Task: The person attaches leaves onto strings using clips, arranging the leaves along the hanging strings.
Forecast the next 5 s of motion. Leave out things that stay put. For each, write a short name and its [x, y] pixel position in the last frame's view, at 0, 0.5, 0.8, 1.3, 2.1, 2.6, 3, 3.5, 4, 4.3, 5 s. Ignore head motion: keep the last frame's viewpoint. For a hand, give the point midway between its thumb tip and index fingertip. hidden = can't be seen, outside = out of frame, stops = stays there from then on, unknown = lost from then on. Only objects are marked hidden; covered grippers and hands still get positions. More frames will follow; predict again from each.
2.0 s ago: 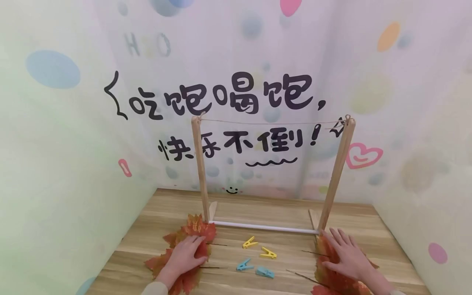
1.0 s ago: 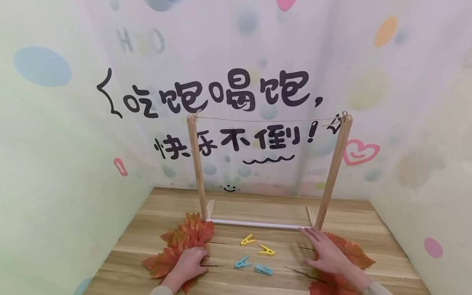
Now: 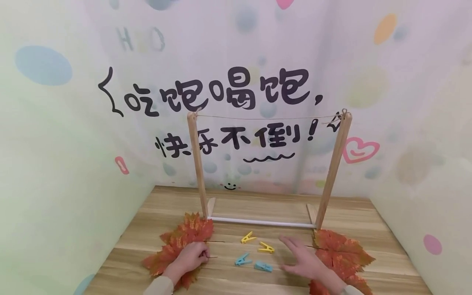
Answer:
red-orange maple leaf: [168, 264] [169, 258] [171, 254] [177, 247] [188, 236] [198, 234] [208, 225] [217, 214] [222, 202] [223, 198] [224, 191]
blue clothespin: [263, 267] [263, 267] [263, 267] [261, 265] [260, 264] [263, 258] [263, 250] [266, 243] [268, 226] [266, 217] [265, 206]
left hand: [208, 258] [206, 246] [206, 237] [206, 226] [211, 215] [215, 209] [220, 199] [224, 187] [226, 177] [225, 174] [224, 166]
right hand: [278, 250] [266, 257] [260, 260] [258, 264] [258, 267] [259, 261] [259, 250] [261, 245] [264, 228] [263, 216] [262, 206]

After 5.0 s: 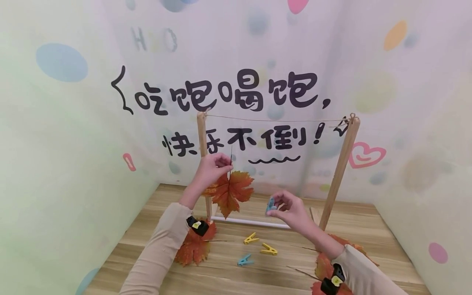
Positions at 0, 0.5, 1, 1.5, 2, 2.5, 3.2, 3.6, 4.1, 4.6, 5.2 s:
red-orange maple leaf: [230, 190] [231, 184] [234, 176] [234, 169] [232, 168] [232, 166] [231, 164] [231, 164] stops
blue clothespin: [271, 206] [268, 204] [263, 199] [262, 187] [259, 167] [256, 142] [248, 122] [242, 118] [239, 114] stops
left hand: [231, 165] [231, 156] [232, 146] [232, 138] [231, 136] [229, 135] [229, 134] stops
right hand: [268, 206] [265, 205] [264, 202] [264, 187] [260, 166] [259, 140] [250, 121] [245, 118] [242, 113] [240, 113] [238, 111]

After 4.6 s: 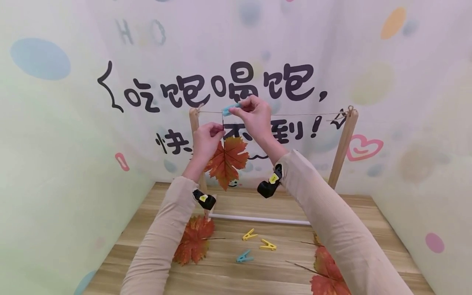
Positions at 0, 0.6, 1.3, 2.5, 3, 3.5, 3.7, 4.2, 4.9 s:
left hand: [223, 130] [222, 128] [223, 127] [220, 129] [219, 143] [219, 178] [218, 191] [214, 219] [215, 235]
right hand: [234, 108] [232, 106] [231, 106] [249, 119] [264, 154] [280, 190] [284, 200] [288, 223] [277, 240]

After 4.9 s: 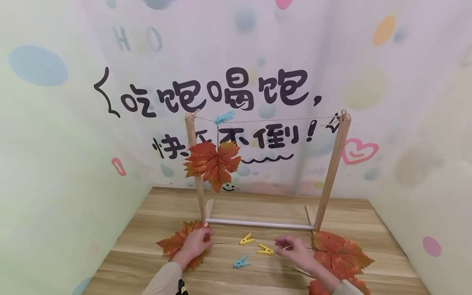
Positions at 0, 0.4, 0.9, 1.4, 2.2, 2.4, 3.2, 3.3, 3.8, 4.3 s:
red-orange maple leaf: [182, 245] [182, 245] [180, 249] [187, 260] [202, 253] [210, 249] [228, 216] [229, 212] [238, 192] [241, 181]
blue clothespin: [241, 263] [241, 263] [241, 263] [241, 263] [241, 264] [242, 266] [246, 268] [246, 267] [250, 246] [257, 224]
left hand: [211, 239] [213, 242] [214, 246] [213, 241] [217, 230] [219, 227] [236, 192] [238, 189] [244, 170] [246, 155]
right hand: [274, 244] [271, 249] [265, 253] [255, 254] [245, 260] [247, 264] [252, 266] [252, 265] [257, 244] [262, 221]

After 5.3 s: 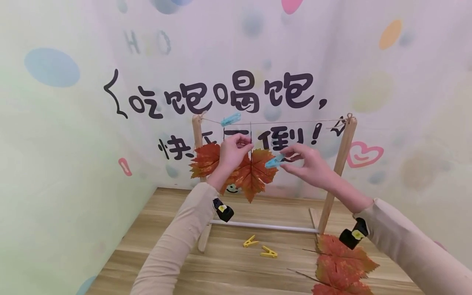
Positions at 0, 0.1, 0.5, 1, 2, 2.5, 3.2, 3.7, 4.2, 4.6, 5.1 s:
blue clothespin: [275, 162] [275, 157] [273, 139] [268, 122] [263, 118] [260, 120] stops
right hand: [280, 160] [280, 155] [278, 137] [274, 120] [269, 115] [266, 116] [263, 116] [263, 116] [266, 115] [270, 124] [279, 141]

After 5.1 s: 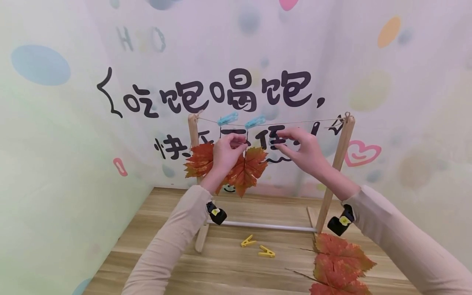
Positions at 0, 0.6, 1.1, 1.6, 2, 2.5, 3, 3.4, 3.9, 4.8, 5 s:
red-orange maple leaf: [339, 278] [339, 278] [339, 278] [339, 278] [339, 278] [339, 278] [339, 278] [339, 278] [341, 281] [329, 281] [327, 279]
left hand: [245, 141] [251, 155] [255, 173] [254, 188] [254, 201] [252, 215] [253, 225] [252, 230] [252, 238] [259, 249] [261, 251]
right hand: [276, 141] [290, 169] [297, 192] [298, 212] [299, 229] [300, 248] [300, 267] [298, 273] [300, 278] [300, 248] [300, 245]

